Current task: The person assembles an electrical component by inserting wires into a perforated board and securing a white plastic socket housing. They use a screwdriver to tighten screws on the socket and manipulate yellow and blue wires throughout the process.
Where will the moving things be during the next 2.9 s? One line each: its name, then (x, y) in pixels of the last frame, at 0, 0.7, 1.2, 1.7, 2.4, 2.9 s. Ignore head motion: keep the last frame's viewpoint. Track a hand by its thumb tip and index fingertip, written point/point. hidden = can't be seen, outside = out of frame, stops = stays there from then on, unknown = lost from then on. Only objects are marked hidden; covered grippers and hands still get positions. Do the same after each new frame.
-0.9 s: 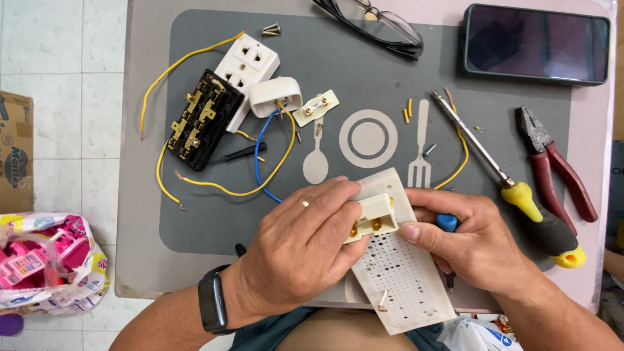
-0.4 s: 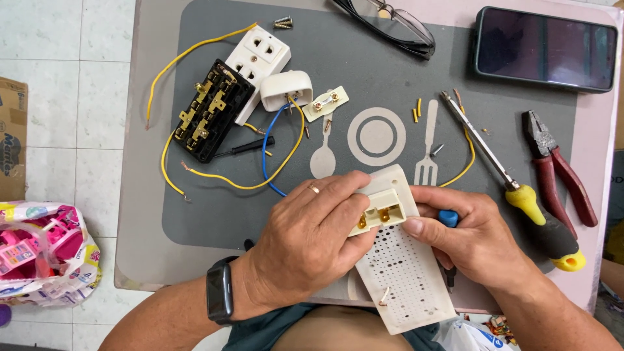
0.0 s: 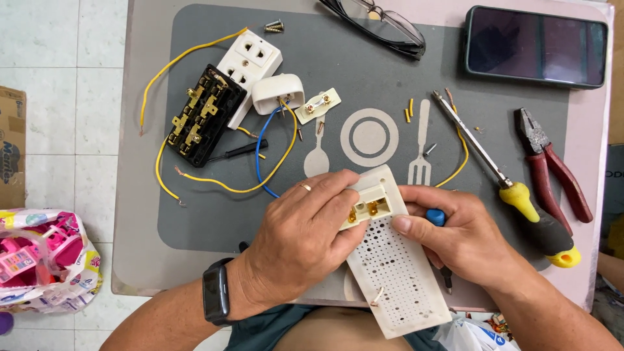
white perforated board: (392, 255) (388, 259) (384, 258) (387, 265) (413, 319) (413, 319)
white socket housing with brass contacts: (366, 208) (367, 194) (362, 194) (364, 203) (389, 236) (389, 236)
blue and black screwdriver: (440, 241) (464, 207) (476, 234) (491, 268) outside (596, 315)
small silver screw: (429, 149) (429, 149) hidden hidden hidden (461, 317)
left hand: (360, 209)/(351, 200) (361, 205)/(355, 189) (359, 205)/(354, 185) (367, 219)/(367, 179) (465, 314)/(479, 318) (451, 331)/(463, 310)
right hand: (395, 221)/(381, 198) (425, 197)/(426, 174) (428, 156)/(420, 147) (439, 213)/(437, 198) (529, 272)/(502, 278) outside

